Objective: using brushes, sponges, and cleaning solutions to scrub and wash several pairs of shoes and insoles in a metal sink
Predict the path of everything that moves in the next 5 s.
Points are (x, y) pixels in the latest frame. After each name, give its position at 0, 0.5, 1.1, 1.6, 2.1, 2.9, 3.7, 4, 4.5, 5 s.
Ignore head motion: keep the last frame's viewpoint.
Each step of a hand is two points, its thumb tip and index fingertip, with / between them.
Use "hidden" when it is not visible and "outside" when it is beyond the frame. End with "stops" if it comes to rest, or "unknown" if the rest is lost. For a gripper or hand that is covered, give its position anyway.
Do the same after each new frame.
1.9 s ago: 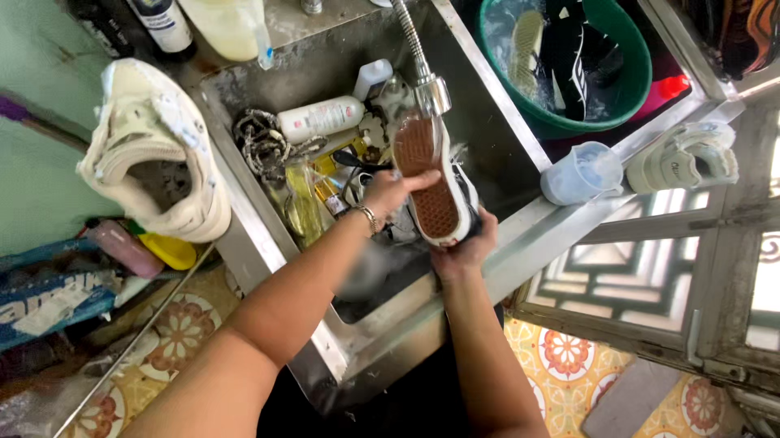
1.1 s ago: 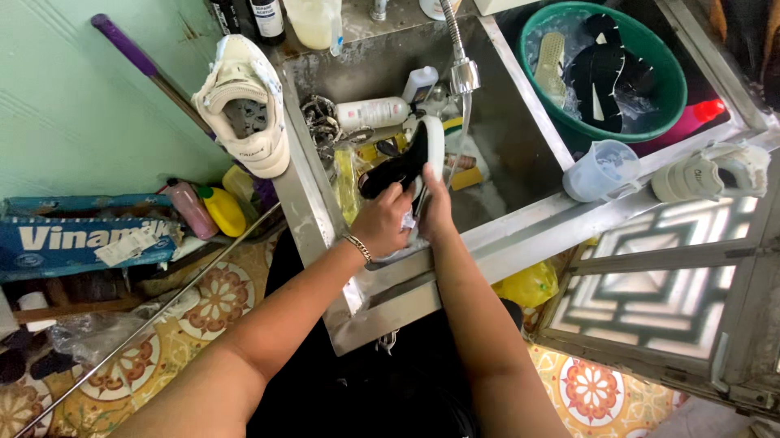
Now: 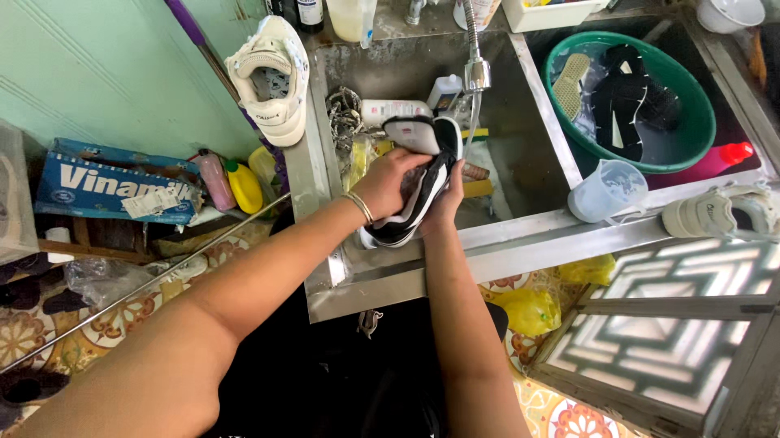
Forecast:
black sneaker with brown waffle sole: (417, 180) (421, 182) (442, 174) (446, 179) (426, 181) (457, 160) (478, 155) (481, 160) (468, 170) (494, 208)
left hand: (401, 191)/(423, 164) (416, 204)/(418, 203) (422, 179)/(427, 132) (409, 179)/(384, 158) (403, 209)/(394, 193) (426, 163)/(423, 174) (439, 165)/(435, 169) (429, 183)/(439, 172) (434, 200)/(439, 189) (437, 170)/(437, 167)
right hand: (462, 161)/(427, 160) (465, 162)/(429, 153) (488, 164)/(456, 152) (494, 178)/(471, 158) (432, 165)/(455, 161) (453, 162)/(475, 154) (463, 155)/(495, 144) (463, 157)/(501, 147) (442, 162)/(479, 155) (484, 212)/(524, 228)

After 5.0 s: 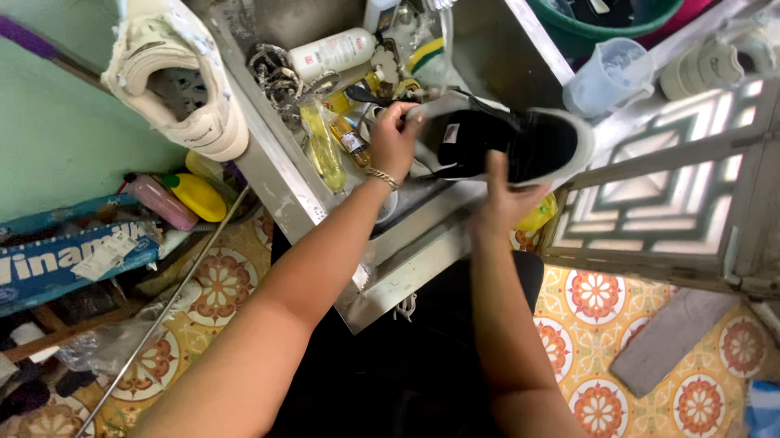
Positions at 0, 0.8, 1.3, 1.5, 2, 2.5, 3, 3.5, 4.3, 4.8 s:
black sneaker with brown waffle sole: (500, 142) (605, 256) (470, 215) hidden hidden hidden hidden hidden hidden hidden
black running shoe with white stripes: (600, 10) (600, 10) (600, 10) (600, 10) (600, 10) (600, 10) outside outside (539, 105) (604, 248)
left hand: (419, 117)/(417, 113) (474, 272)/(473, 206) (465, 267)/(476, 201) (465, 268)/(477, 199) (470, 267)/(471, 200) (473, 215)/(474, 194) (440, 225)/(435, 207) (467, 262)/(481, 194) (459, 266)/(472, 202) (462, 263)/(474, 198)
right hand: (496, 155)/(541, 157) (628, 297)/(619, 296) (479, 206)/(473, 215) (475, 217)/(474, 224) (665, 140)/(673, 138) (570, 6)/outside outside outside (511, 121)/(536, 120) (584, 253)/(580, 246)

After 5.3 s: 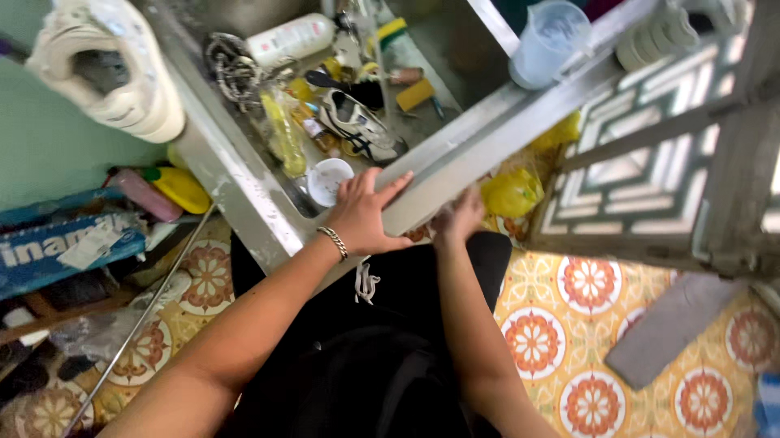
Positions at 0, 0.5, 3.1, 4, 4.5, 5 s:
white sneaker with dark stripes and olive sole: (362, 127) (365, 125) (401, 76) (351, 133) stops
small clear pump bottle: (406, 75) (406, 75) hidden hidden (406, 70) (317, 156)
white pump dispenser head: hidden hidden hidden hidden (397, 37) (296, 125)
left hand: (406, 245)/(411, 175) (366, 138)/(360, 122) outside (266, 140)/(258, 141) (267, 138)/(263, 142) (296, 137)/(301, 132)
right hand: (470, 187)/(470, 195) (410, 159)/(414, 144) (376, 96)/(421, 57) (405, 91)/(412, 76) (405, 85)/(410, 82) (311, 175)/(311, 166)

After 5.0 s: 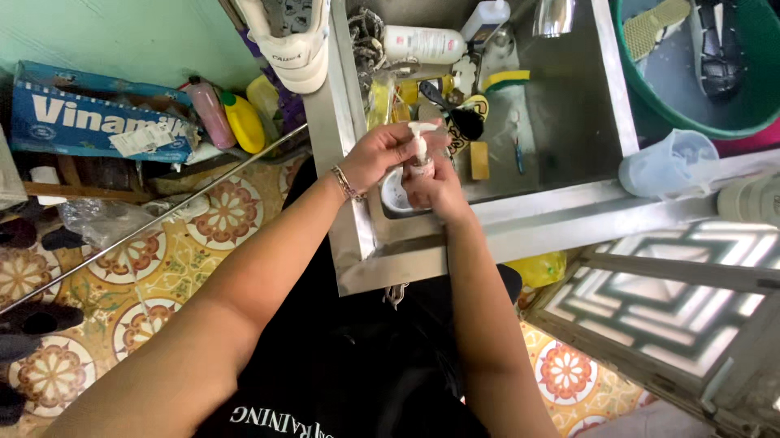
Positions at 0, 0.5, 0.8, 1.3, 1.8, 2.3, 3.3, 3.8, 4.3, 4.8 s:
small clear pump bottle: (420, 168) (422, 158) (447, 169) (481, 159) (467, 162) (452, 159) (462, 157) (454, 154) (450, 150) (470, 141)
white pump dispenser head: (420, 134) (396, 134) (413, 138) (412, 145) (390, 153) (385, 151) (384, 151) (410, 143) (416, 121) (463, 101)
left hand: (420, 146)/(426, 144) (433, 130)/(400, 119) (431, 146)/(429, 129) (421, 120)/(406, 151) (390, 131)/(379, 148) (391, 136)/(377, 152) (388, 129)/(374, 149) (414, 117)/(401, 142) (430, 103)/(421, 94) (463, 80)/(473, 47)
right hand: (405, 181)/(409, 174) (420, 167)/(433, 145) (441, 170)/(455, 150) (498, 155)/(494, 142) (480, 148)/(477, 152) (443, 150)/(454, 155) (459, 145)/(464, 151) (458, 149)/(467, 144) (451, 148)/(463, 146) (494, 132)/(461, 142)

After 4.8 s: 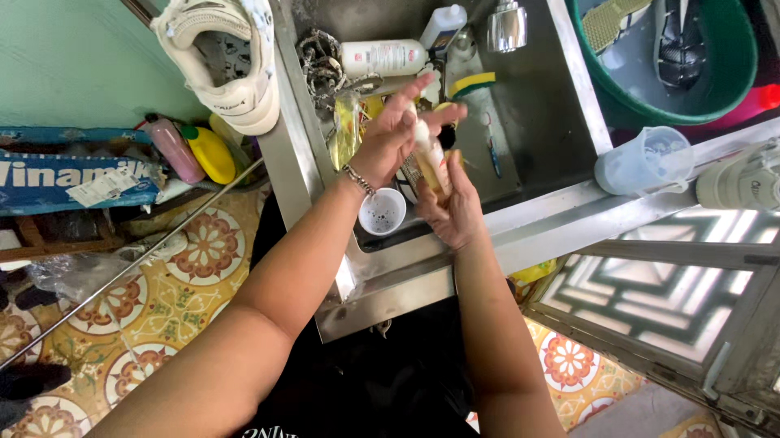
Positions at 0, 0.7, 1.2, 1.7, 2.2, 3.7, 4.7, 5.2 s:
white sneaker with dark stripes and olive sole: (414, 178) (414, 178) (414, 178) (414, 178) (414, 178) (414, 178) (353, 164) (338, 152)
small clear pump bottle: (433, 168) (486, 114) (473, 148) (443, 134) (441, 136) (479, 136) stops
white pump dispenser head: (419, 128) (473, 76) (461, 124) (430, 117) (428, 120) (473, 110) stops
wooden block scrub brush: hidden (454, 168) (454, 168) hidden hidden (428, 140) (432, 161) (437, 171)
left hand: (414, 113)/(421, 73) (451, 87)/(438, 69) (398, 94)/(393, 94) (399, 90)/(394, 90) (396, 82)/(392, 84) (402, 85)/(400, 71) (331, 190)/(302, 160) (319, 180)/(272, 146)
right hand: (457, 154)/(425, 166) (497, 119)/(482, 125) (467, 147)/(475, 151) (435, 140)/(430, 100) (441, 140)/(425, 108) (404, 165)/(431, 147) (421, 159)/(434, 155) (380, 218)/(385, 214)

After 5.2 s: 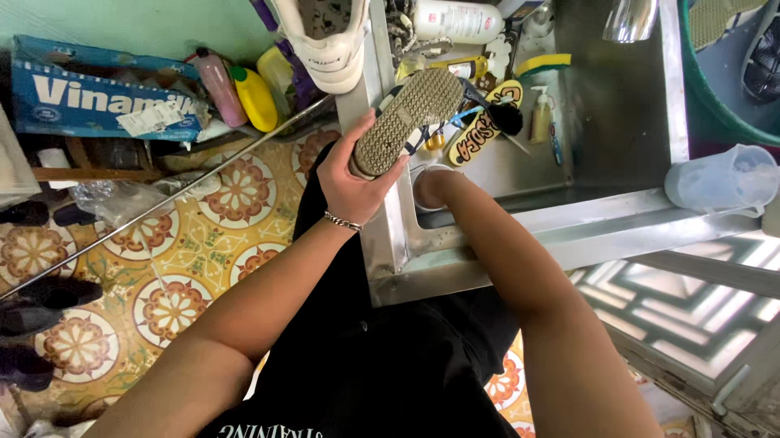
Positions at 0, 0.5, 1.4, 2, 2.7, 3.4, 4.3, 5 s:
white sneaker with dark stripes and olive sole: (409, 122) (425, 157) (467, 215) (474, 218) (470, 219) (473, 216) (474, 215) (484, 207)
wooden block scrub brush: (508, 157) (517, 172) (527, 217) (565, 219) (550, 204) (510, 213) (559, 215) (459, 254)
left hand: (414, 155)/(378, 113) (424, 198)/(393, 154) (456, 266)/(462, 217) (455, 268)/(466, 222) (454, 268)/(468, 226) (451, 262)/(466, 223) (456, 261)/(469, 221) (460, 261)/(467, 212)
right hand: (420, 191)/(425, 187) (512, 182)/(517, 162) (499, 225)/(508, 211) (529, 222)/(536, 218) (520, 208)/(531, 204) (493, 216)/(504, 206) (528, 217)/(534, 217) (460, 248)/(472, 241)

